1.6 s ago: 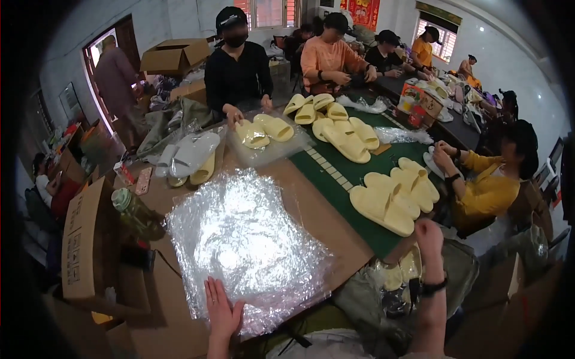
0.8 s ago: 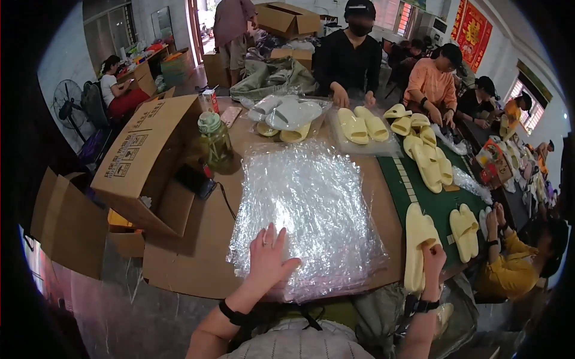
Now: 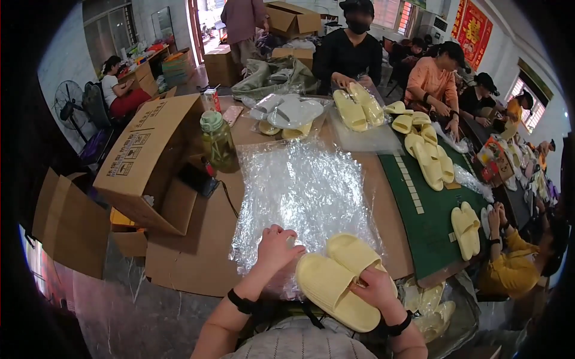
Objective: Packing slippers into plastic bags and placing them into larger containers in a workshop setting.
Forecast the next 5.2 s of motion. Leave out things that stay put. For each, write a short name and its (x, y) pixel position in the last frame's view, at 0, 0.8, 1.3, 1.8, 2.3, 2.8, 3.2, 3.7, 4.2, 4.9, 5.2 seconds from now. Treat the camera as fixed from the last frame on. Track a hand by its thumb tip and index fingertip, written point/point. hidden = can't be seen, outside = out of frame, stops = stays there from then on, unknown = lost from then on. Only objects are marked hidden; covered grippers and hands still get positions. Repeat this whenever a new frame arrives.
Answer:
pair of yellow slippers: (343, 280) (350, 273) (330, 251) (314, 208) (303, 192) (307, 196) stops
left hand: (302, 249)/(294, 237) (303, 239)/(303, 236) (319, 252)/(324, 245) (325, 262)/(335, 255) (292, 246)/(296, 238) (263, 269)/(274, 253) (265, 269)/(272, 265) (269, 267)/(272, 263) (262, 257)/(264, 254) (262, 262)/(265, 257) (256, 258)/(260, 254)
right hand: (350, 285)/(360, 281) (357, 278)/(367, 276) (334, 252)/(345, 254) (318, 212)/(326, 213) (298, 197)/(310, 186) (367, 255)/(363, 245) (353, 261)/(344, 246) (357, 263)/(356, 245) (356, 258)/(371, 245) (356, 263)/(357, 259) (352, 263)/(357, 252)

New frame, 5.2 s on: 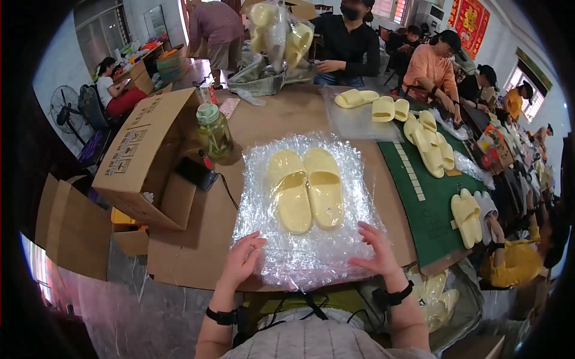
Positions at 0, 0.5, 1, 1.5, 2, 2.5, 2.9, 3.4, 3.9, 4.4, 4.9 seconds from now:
clear plastic bag: (307, 212) (307, 203) (306, 201) stops
left hand: (258, 249)/(261, 245) (264, 238)/(259, 227) (292, 248)/(288, 225) (294, 248)/(288, 224) (295, 248)/(288, 224) (294, 248)/(287, 224) (293, 247)/(286, 223) (294, 248)/(286, 224) (294, 248)/(286, 223) (294, 248)/(286, 224) (295, 250)/(281, 222)
right hand: (354, 252)/(359, 240) (354, 229)/(355, 228) (351, 230)/(359, 216) (307, 257)/(316, 229) (329, 250)/(344, 225) (332, 250)/(342, 229) (319, 220)/(330, 211) (300, 197)/(313, 196) (299, 194)/(310, 194) (298, 192)/(306, 194) (304, 187)/(310, 193)

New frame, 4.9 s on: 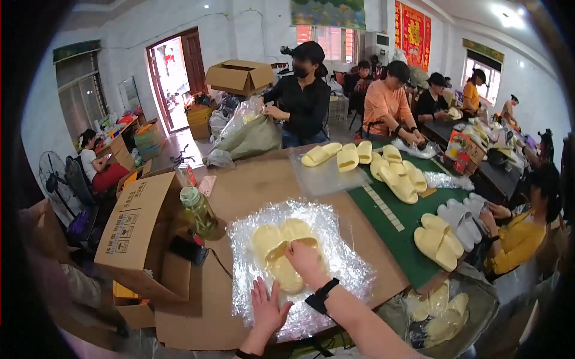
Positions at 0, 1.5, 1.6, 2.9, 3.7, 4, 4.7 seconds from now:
pair of yellow slippers: (287, 251) (440, 297) (437, 294) (434, 302) stops
pair of yellow slippers: (438, 241) (438, 241) (438, 241) (396, 248) (371, 266) (370, 269) (377, 275)
clear plastic bag: (290, 257) (435, 301) (433, 298) (432, 304) stops
left hand: (292, 303)/(274, 282) (281, 304)/(264, 282) (280, 304)/(263, 282) (292, 302)/(271, 282) (289, 283)/(260, 272) (289, 291)/(270, 271) (300, 297)/(288, 278)
right hand: (287, 247)/(294, 252) (426, 295)/(428, 296) (425, 295)/(428, 295) (404, 253)/(407, 247) (377, 267)/(383, 265) (376, 270)/(380, 266) (389, 282)/(392, 276)

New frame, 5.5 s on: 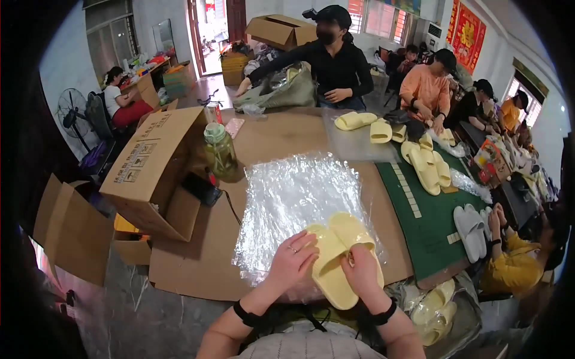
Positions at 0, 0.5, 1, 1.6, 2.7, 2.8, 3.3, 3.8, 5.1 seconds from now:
pair of yellow slippers: (344, 258) (311, 239) (317, 235) (313, 238) (308, 206) stops
left hand: (313, 254)/(314, 247) (308, 258)/(316, 252) (309, 255)/(313, 253) (314, 265)/(319, 262) (286, 262)/(280, 240) (280, 263)/(273, 241) (265, 261)/(261, 245) (259, 267)/(262, 252) (295, 259)/(292, 235)
right hand: (344, 259)/(351, 256) (312, 248)/(315, 238) (318, 240)/(324, 235) (320, 239)/(323, 239) (312, 252)/(316, 237) (329, 266)/(329, 255) (365, 258)/(360, 248) (358, 261)/(358, 258) (353, 242)/(360, 228)

